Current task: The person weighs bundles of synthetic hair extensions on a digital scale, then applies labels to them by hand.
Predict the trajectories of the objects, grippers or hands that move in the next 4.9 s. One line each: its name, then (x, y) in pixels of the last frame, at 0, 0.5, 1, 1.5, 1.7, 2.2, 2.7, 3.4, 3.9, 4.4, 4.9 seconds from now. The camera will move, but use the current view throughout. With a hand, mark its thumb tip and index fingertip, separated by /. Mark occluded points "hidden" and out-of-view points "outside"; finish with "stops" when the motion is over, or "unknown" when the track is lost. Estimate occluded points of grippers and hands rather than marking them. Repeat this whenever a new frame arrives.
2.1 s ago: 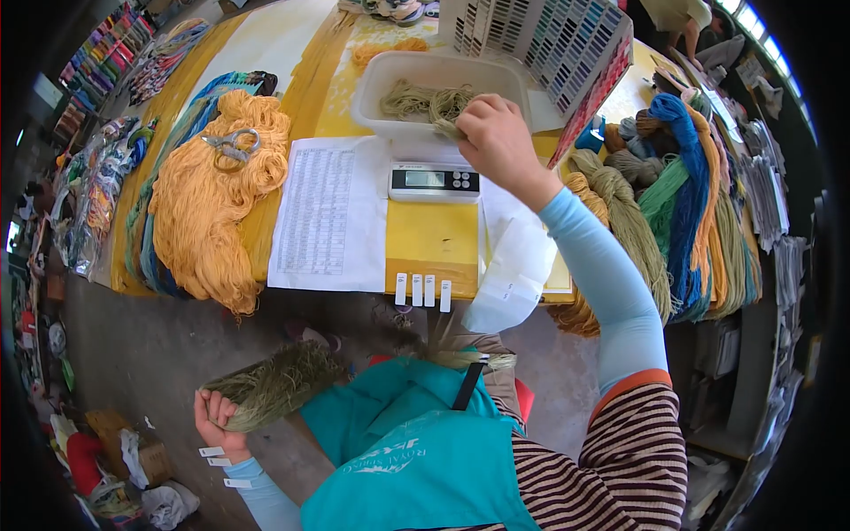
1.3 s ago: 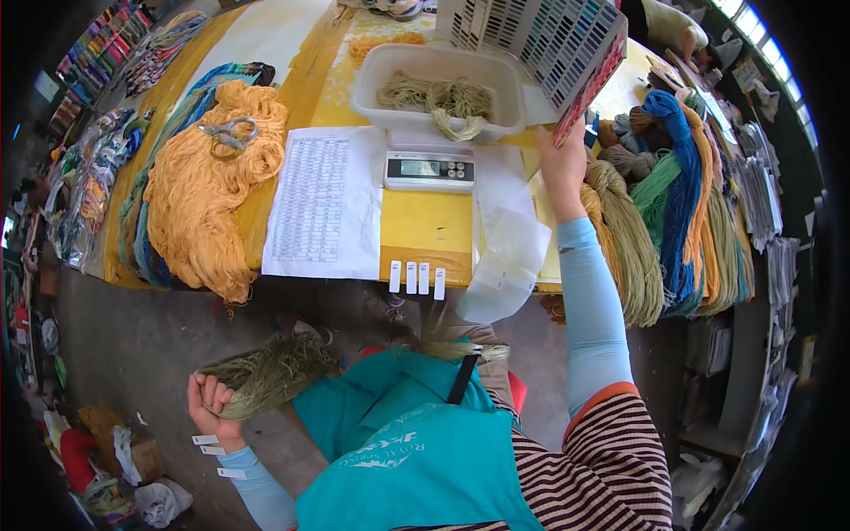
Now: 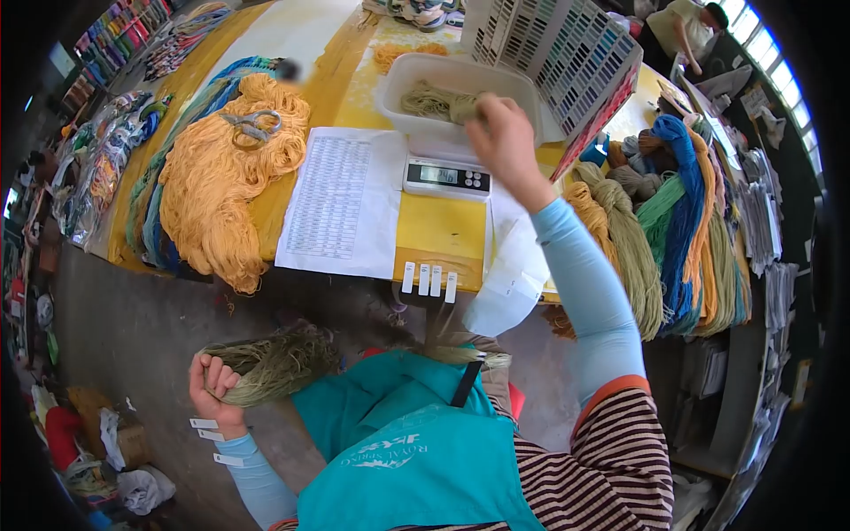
large olive green fiber bundle: (268, 366) (252, 382) (228, 404) (266, 356) (287, 350) (281, 346) (274, 354) (276, 363) (288, 363) (285, 371) (295, 377)
small olive green fiber bundle: (441, 104) (373, 131) (151, 286) (328, 338) (350, 350) (338, 320) (350, 351) (358, 326) (368, 341) (375, 331) (377, 360)
small white number label: (203, 423) (203, 423) (203, 423) (203, 423) (203, 423) (317, 343) (312, 348) (317, 358) (319, 375) (325, 359) (333, 384)

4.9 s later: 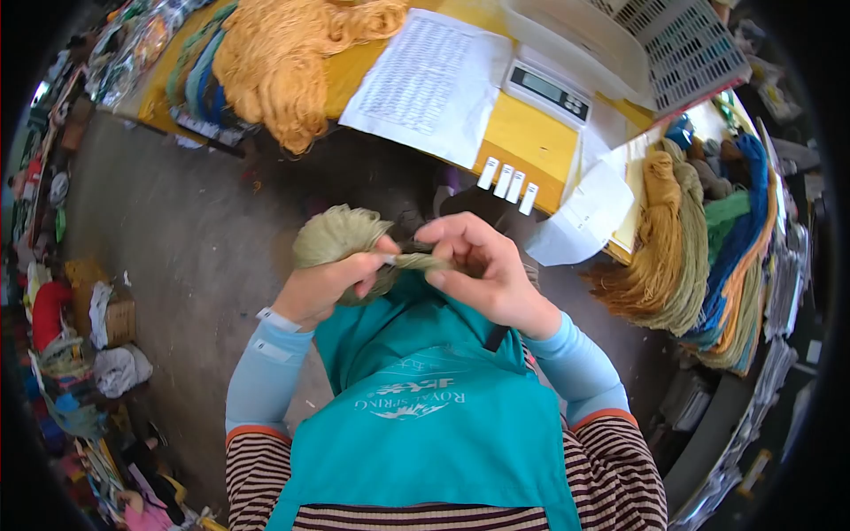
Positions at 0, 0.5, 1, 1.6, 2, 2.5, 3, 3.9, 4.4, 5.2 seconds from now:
large olive green fiber bundle: (341, 242) (346, 226) (337, 230) (345, 238) (352, 239) (364, 233) (364, 196) (317, 213) (355, 210) (359, 222)
small olive green fiber bundle: (418, 262) (491, 300) (482, 276) (501, 284) stops
white label backing sheet: (583, 216) (583, 216) (583, 216) (627, 230) (629, 201) (612, 212) (471, 169) (421, 210) (561, 143) (600, 145)
small white number label: (389, 260) (555, 304) (561, 312) hidden hidden hidden hidden hidden hidden hidden
left hand: (380, 255)/(390, 251) (357, 246)/(378, 230) (317, 203)/(327, 181) (308, 220)/(323, 202) (321, 217)/(339, 205) (339, 215)/(359, 201) (404, 207)/(406, 171) (375, 207)/(366, 205) (354, 194)/(364, 188) (355, 200)/(359, 205)
right hand: (434, 279)/(424, 236) (664, 336)/(665, 326) (612, 318)/(612, 314) (643, 242)/(643, 239) (643, 217)/(640, 216) (634, 199)/(631, 198) (514, 177)/(514, 168) (443, 175)/(426, 162) (577, 156)/(559, 147) (606, 165)/(599, 159)

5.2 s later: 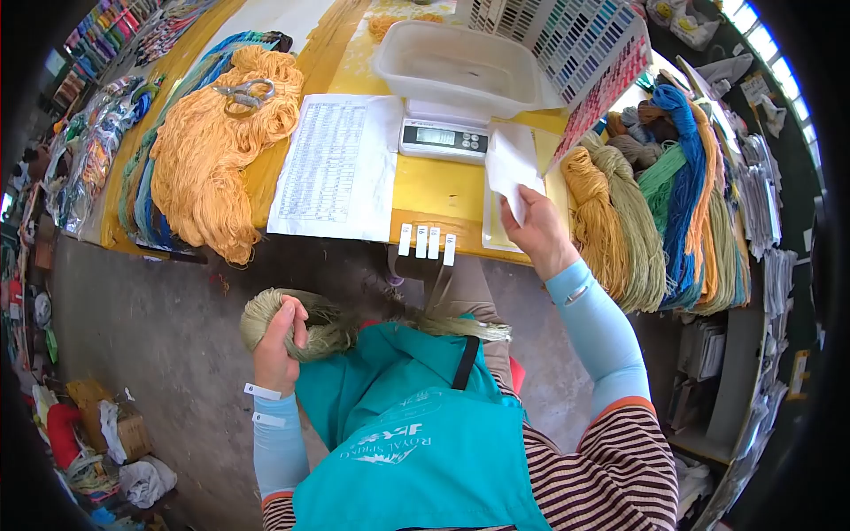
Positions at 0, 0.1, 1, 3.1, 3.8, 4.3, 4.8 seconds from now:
large olive green fiber bundle: (297, 323) (298, 323) (279, 321) hidden hidden (259, 359) (258, 360)
left hand: (289, 305)/(293, 309) (288, 307)/(295, 310) (252, 298)/(287, 266) unknown
right hand: (520, 185)/(512, 181) (519, 176)/(512, 170) (461, 252)/(454, 247) unknown

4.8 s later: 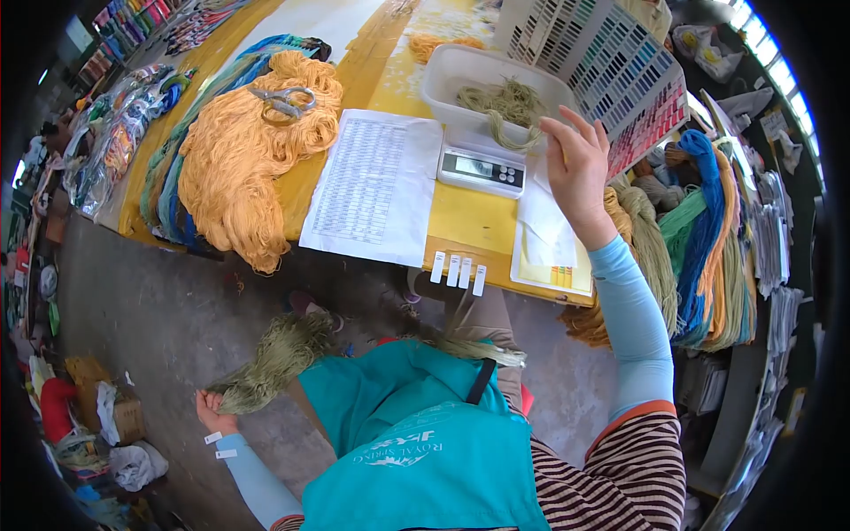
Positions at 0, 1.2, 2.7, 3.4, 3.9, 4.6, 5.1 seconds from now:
large olive green fiber bundle: (272, 365) (249, 365) (254, 369) (250, 366) (266, 367) (281, 368) (284, 370)
small olive green fiber bundle: (502, 105) (493, 82) (284, 321) (220, 253) (387, 141) (488, 96) (500, 104)
left hand: (195, 388)/(201, 393) (163, 379)/(165, 360) (256, 357)/(262, 320) (158, 395)/(163, 407) unknown
right hand: (548, 139)/(542, 124) (500, 12)/(489, 39) (281, 331)/(287, 333) (145, 155)/(171, 163) unknown

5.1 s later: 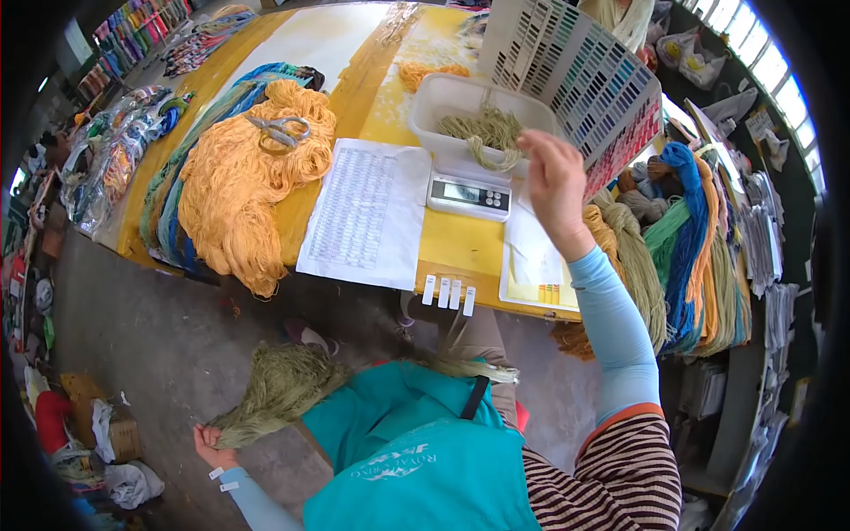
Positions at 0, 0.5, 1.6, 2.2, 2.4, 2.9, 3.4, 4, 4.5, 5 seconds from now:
large olive green fiber bundle: (282, 392) (280, 392) hidden (269, 381) (282, 373) (294, 368) (238, 399) (305, 374) stops
small olive green fiber bundle: (483, 131) (483, 131) hidden (328, 362) (340, 359) (356, 352) (390, 342) (366, 369) (365, 364) (355, 375)
small white number label: (215, 473) (215, 473) (215, 473) (215, 473) (215, 473) (215, 473) (215, 473) (215, 473) (346, 435) (368, 361)
right hand: (533, 154)/(527, 137) (502, 183)/(510, 143) unknown

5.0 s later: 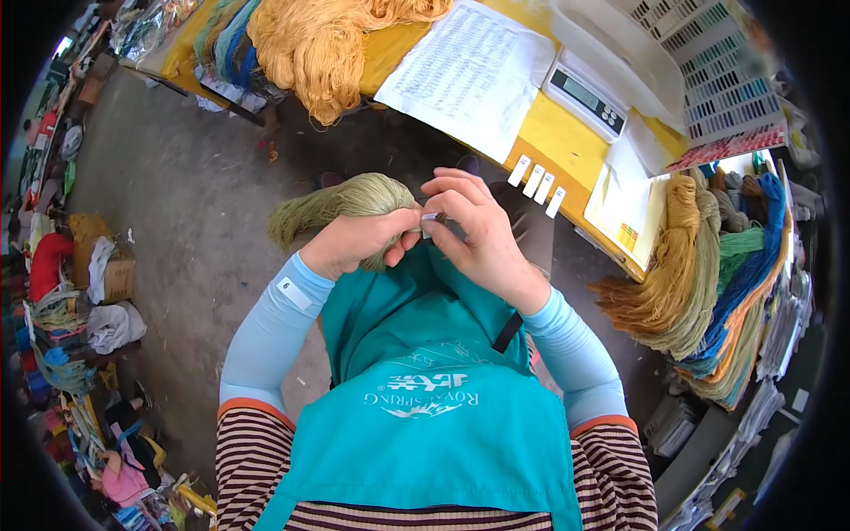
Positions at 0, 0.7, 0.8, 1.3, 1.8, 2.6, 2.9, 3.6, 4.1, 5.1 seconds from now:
large olive green fiber bundle: (352, 206) (347, 221) (349, 221) (358, 219) (350, 222) (322, 193) (307, 192) (316, 208) (332, 209) (268, 218)
small olive green fiber bundle: (420, 228) (413, 220) (411, 223) (427, 247) (446, 231) (537, 267) (506, 273) (535, 282) stops
small white number label: (429, 223) (422, 222) (422, 226) (418, 260) (425, 227) (569, 276) (596, 316) hidden hidden hidden
left hand: (420, 212)/(414, 236) (421, 225)/(423, 212) (421, 228)/(423, 220) (419, 243)/(424, 256) (413, 222)/(419, 236) (338, 200)/(361, 189) (316, 174)/(338, 159) (345, 211)/(390, 158) (345, 224)/(367, 170) (164, 286)/(168, 299)
right hand: (433, 226)/(428, 202) (436, 208)/(422, 180) (438, 213)/(425, 180) (433, 272)/(427, 262) (429, 233)/(436, 199) (672, 329)/(667, 332) (646, 367)/(646, 365) (363, 229)/(360, 211) (390, 197)/(389, 188) unknown

